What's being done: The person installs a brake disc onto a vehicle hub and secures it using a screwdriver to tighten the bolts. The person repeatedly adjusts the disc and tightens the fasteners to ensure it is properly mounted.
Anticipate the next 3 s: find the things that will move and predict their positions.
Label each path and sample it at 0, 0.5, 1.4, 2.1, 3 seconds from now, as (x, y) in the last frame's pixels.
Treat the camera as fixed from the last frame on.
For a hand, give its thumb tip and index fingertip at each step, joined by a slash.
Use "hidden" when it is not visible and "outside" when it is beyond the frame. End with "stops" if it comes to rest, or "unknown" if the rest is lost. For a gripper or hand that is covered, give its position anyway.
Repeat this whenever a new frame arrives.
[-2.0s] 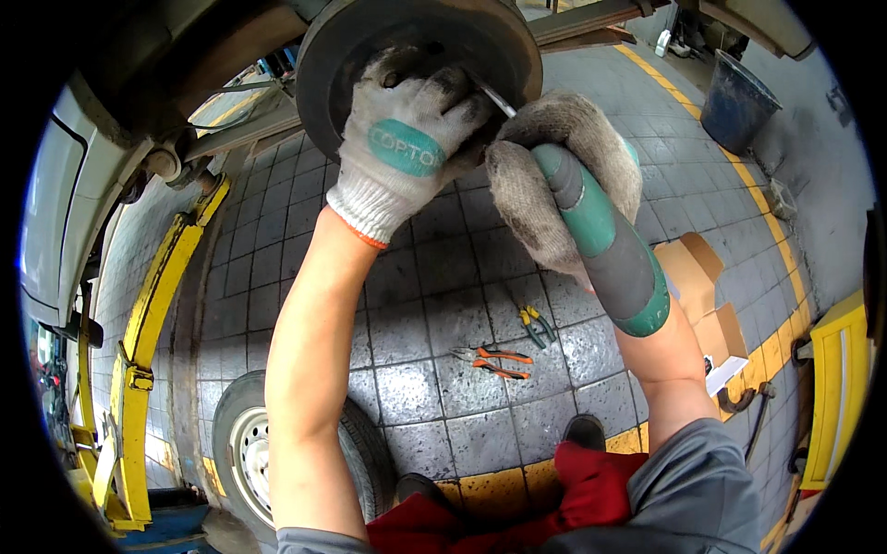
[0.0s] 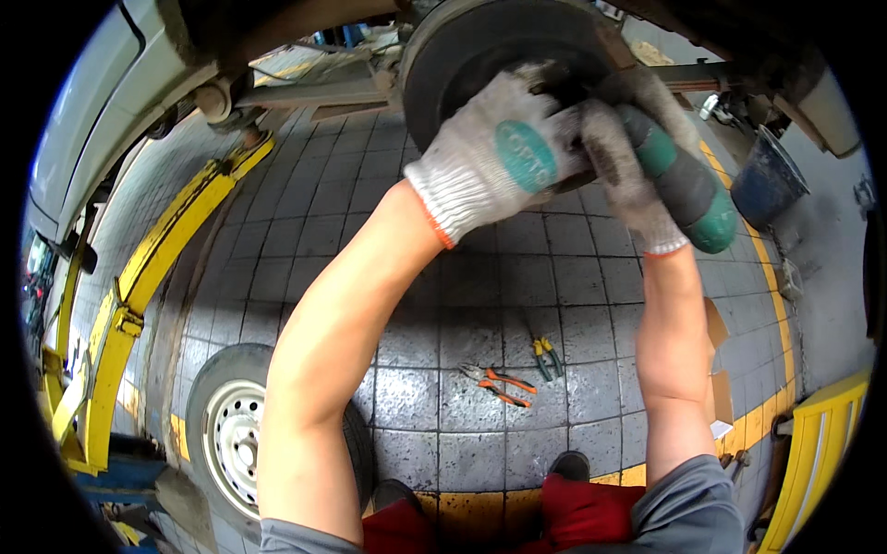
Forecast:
green and gray screwdriver: (654, 150) (645, 94) (664, 142) (774, 202) (754, 248)
dark round brake drum: (516, 86) (518, 87) (518, 89) (555, 138) (535, 89)
left hand: (560, 180)/(591, 133) (557, 177)/(574, 147) (577, 166)/(595, 136) (498, 176)/(524, 165) (552, 160)/(564, 109)
right hand: (590, 108)/(593, 101) (575, 94)/(582, 89) (591, 111)/(587, 91) (725, 157)/(714, 150) (703, 196)/(709, 161)

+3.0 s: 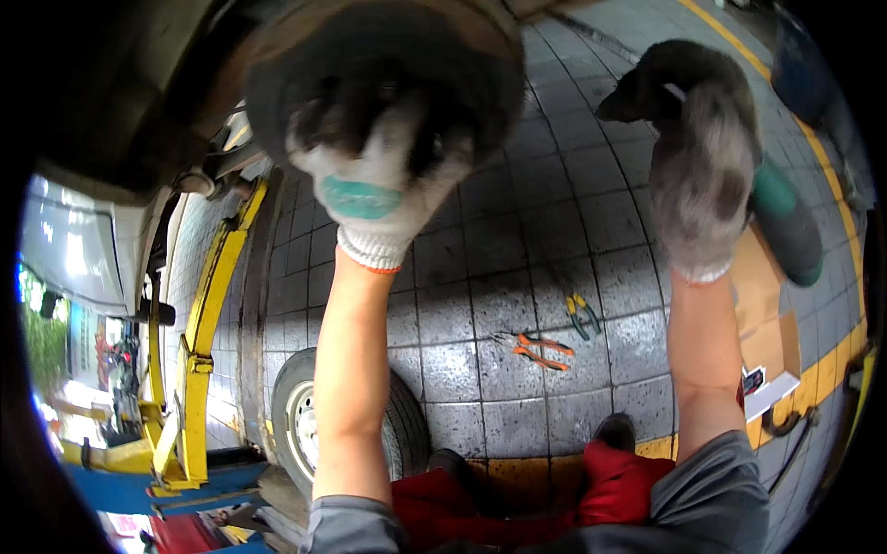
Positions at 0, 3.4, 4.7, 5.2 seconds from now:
dark round brake drum: (385, 76) hidden hidden (419, 60)

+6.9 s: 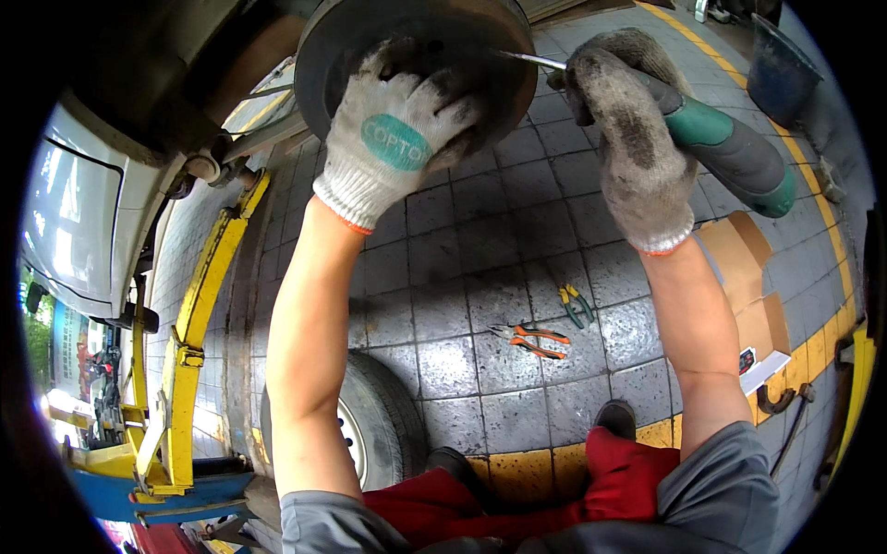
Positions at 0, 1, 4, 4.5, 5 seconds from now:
green and gray screwdriver: (696, 125) (617, 165) hidden hidden hidden
dark round brake drum: (416, 66) (417, 61) (408, 63) (405, 65) (435, 46)
left hand: (456, 142)/(473, 102) (493, 120)/(501, 72) (521, 88)/(522, 68) (510, 97)/(515, 71) (498, 101)/(507, 86)
right hand: (590, 99)/(570, 65) (526, 124)/(513, 98) unknown

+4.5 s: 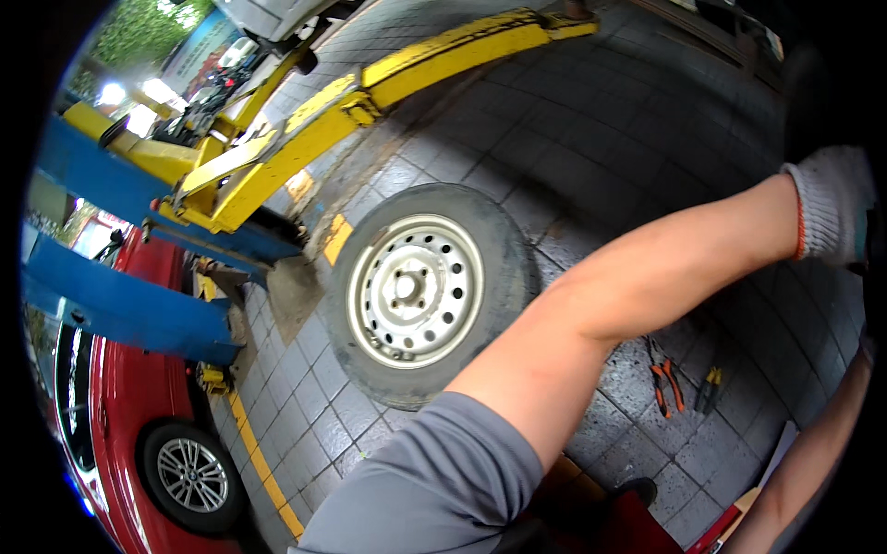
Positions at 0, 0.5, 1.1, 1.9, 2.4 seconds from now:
dark round brake drum: (820, 118) hidden hidden hidden (851, 177)

